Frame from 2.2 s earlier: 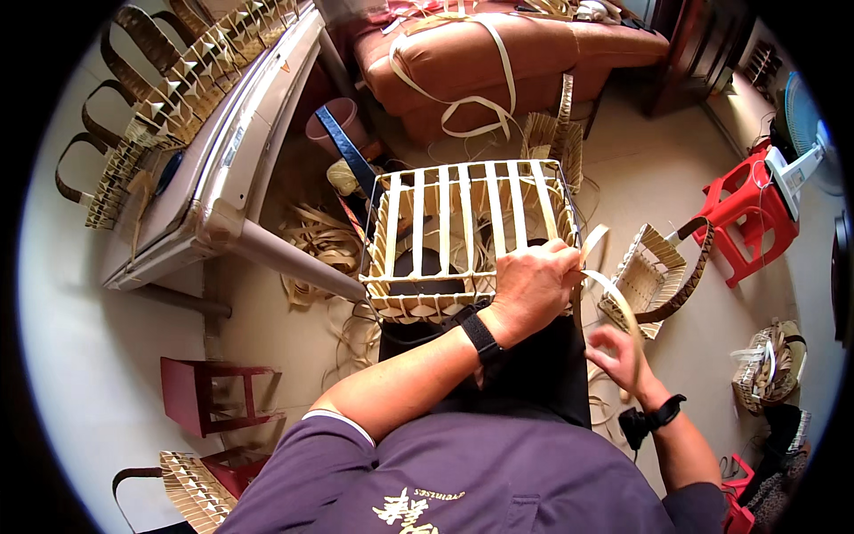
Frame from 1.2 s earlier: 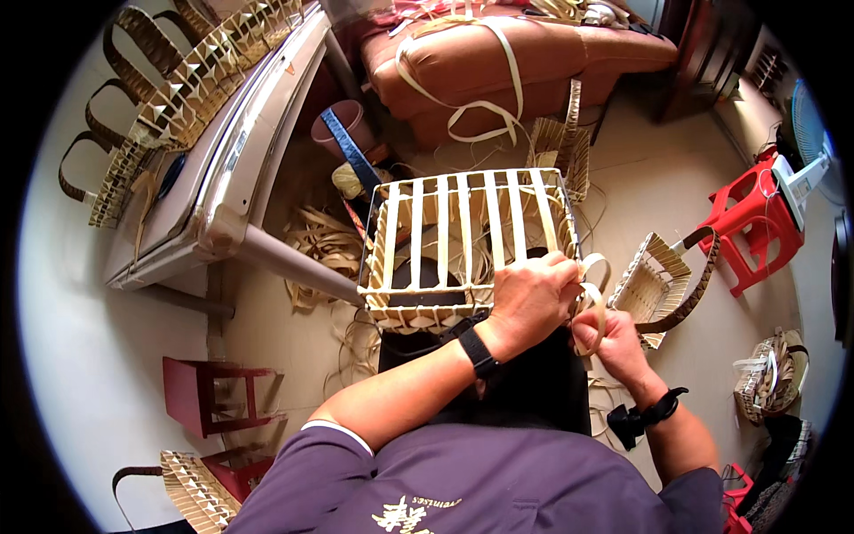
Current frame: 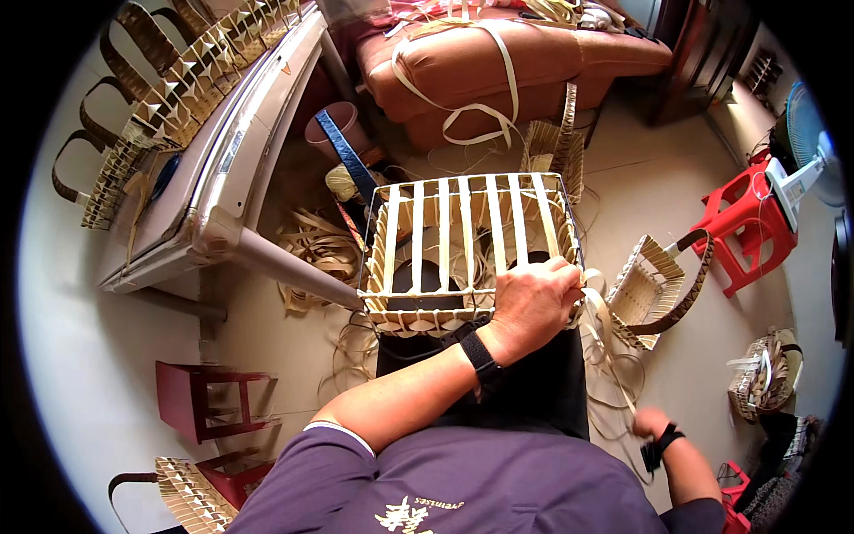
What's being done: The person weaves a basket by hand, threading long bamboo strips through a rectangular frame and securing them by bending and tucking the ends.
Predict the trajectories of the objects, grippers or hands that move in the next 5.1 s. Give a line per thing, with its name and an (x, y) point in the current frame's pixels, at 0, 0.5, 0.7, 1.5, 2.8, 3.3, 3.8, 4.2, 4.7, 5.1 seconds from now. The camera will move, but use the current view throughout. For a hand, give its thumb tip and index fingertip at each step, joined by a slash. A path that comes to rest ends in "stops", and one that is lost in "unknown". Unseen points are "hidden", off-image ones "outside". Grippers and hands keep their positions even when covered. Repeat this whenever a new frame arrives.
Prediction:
rectangular slatted basket frame: (470, 251) (456, 253) (446, 256) (452, 254) (456, 257) (453, 253) (448, 259) (455, 252) stops
long pale bamboo weaving strip: (600, 318) (580, 309) (575, 313) (573, 311) (584, 317) (579, 310) (583, 311) (575, 306) (580, 316) (587, 303)
right hand: (627, 422)/(630, 421) (575, 332)/(568, 332) (585, 350)/(584, 354) (565, 344)/(565, 358) (648, 472)/(651, 467) (569, 334)/(569, 330) (657, 478)/(658, 473) (573, 337)/(568, 332) (646, 442)/(647, 437) (614, 328)/(599, 337)

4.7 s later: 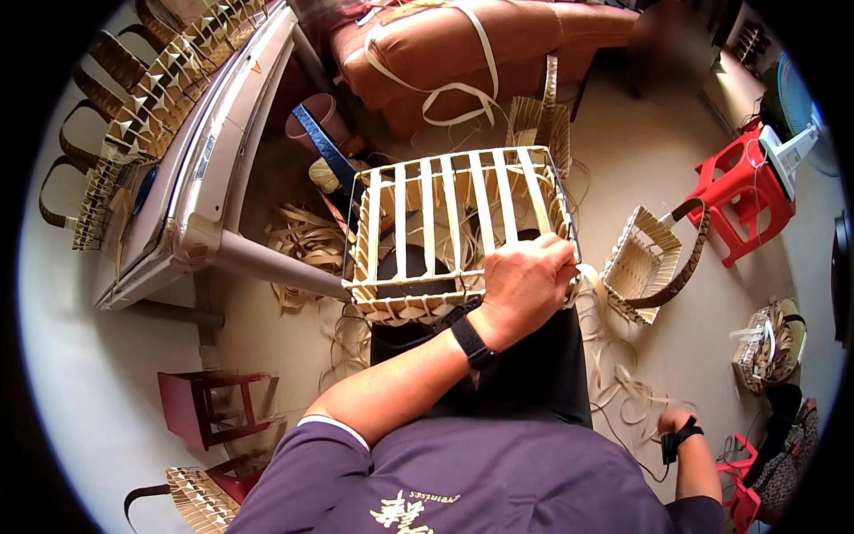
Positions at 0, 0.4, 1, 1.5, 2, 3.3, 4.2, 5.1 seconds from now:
long pale bamboo weaving strip: (594, 294) (594, 280) (569, 215) (578, 251) (580, 248) (632, 212) (625, 185) (602, 236)
left hand: (579, 276)/(574, 278) (574, 274)/(566, 275) (576, 283)/(582, 271) (581, 280)/(577, 277) (569, 276)/(564, 271) (589, 267)/(583, 259) (572, 234)/(575, 243) (555, 235)/(562, 251)
right hand: (665, 426)/(666, 420) (625, 307)/(609, 317) (562, 183)/(580, 193) (590, 265)/(581, 259) (595, 264)/(605, 270) (693, 183)/(707, 189) (754, 315)/(764, 283) (692, 292)/(688, 278)

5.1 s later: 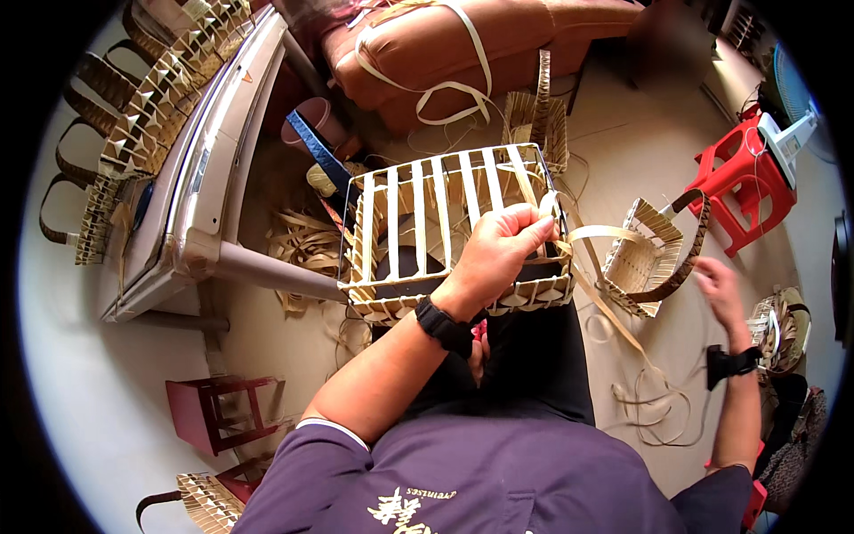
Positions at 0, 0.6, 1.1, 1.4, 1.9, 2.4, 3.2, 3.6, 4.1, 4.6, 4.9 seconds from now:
long pale bamboo weaving strip: (603, 232) (592, 221) (562, 228) (559, 221) (566, 219) (604, 235) (676, 284) (617, 288) (573, 231) (649, 230) (680, 270)
left hand: (554, 233)/(563, 250) (554, 231)/(564, 249) (554, 232)/(563, 248) (560, 234)/(558, 225) (558, 238)/(555, 222) (589, 258)/(601, 228) (589, 279)/(586, 270) (589, 294)/(585, 288) (569, 294)/(568, 290) (580, 276)/(576, 282) (582, 275)/(576, 284)
right hand: (709, 288)/(705, 273) (638, 235)/(639, 232) (572, 245)/(575, 257) (568, 252)/(580, 254) (577, 255)/(585, 267) (637, 258)/(661, 249) (764, 313)/(774, 308) (717, 365)/(721, 343) (580, 235)/(588, 222) (735, 209)/(737, 205) (780, 296)/(779, 295)

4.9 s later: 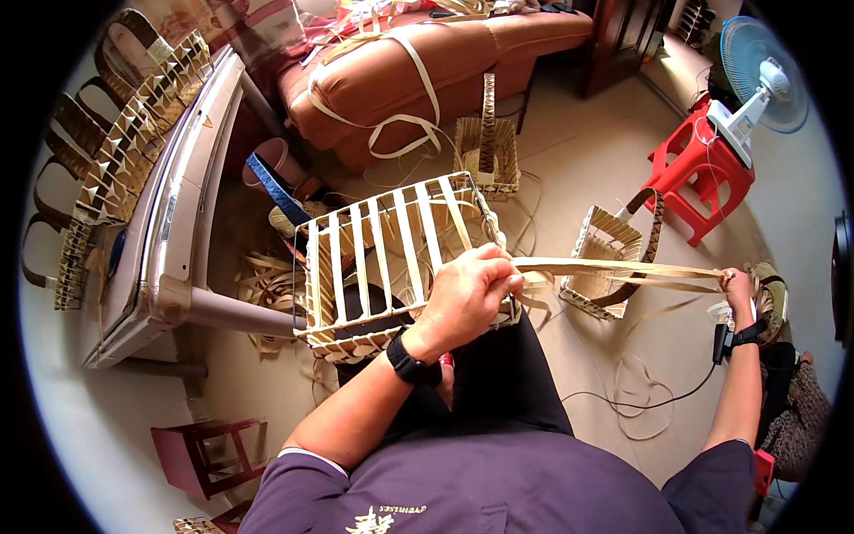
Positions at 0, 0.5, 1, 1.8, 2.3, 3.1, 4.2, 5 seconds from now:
long pale bamboo weaving strip: (621, 270) (608, 255) (500, 262) (495, 244) (492, 246) (499, 255) (513, 300) (515, 266)
left hand: (524, 291)/(520, 300) (521, 306)/(523, 294) (507, 322)/(512, 310) (500, 323)/(511, 309) (503, 327)/(513, 315) (509, 328)/(516, 313) (509, 323)/(509, 310) (500, 321)/(499, 310)
right hand: (728, 271)/(726, 270) (715, 185)/(718, 165) (511, 270)/(510, 264) (516, 240)/(523, 247) (508, 243)/(514, 244) (523, 283)/(520, 266) (621, 285)/(616, 280) (546, 285)/(546, 280)

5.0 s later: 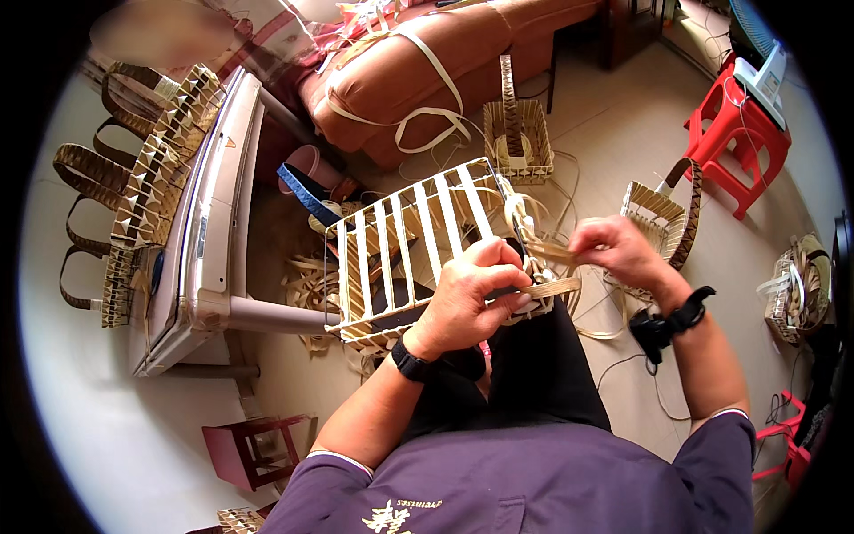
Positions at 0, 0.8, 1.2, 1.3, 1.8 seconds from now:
long pale bamboo weaving strip: (552, 254) (556, 264) (537, 253) (534, 251) (533, 245)
right hand: (588, 271)/(588, 266) (599, 263)/(603, 263) (570, 268)/(559, 237) (556, 282)/(548, 245) (553, 290)/(543, 263)

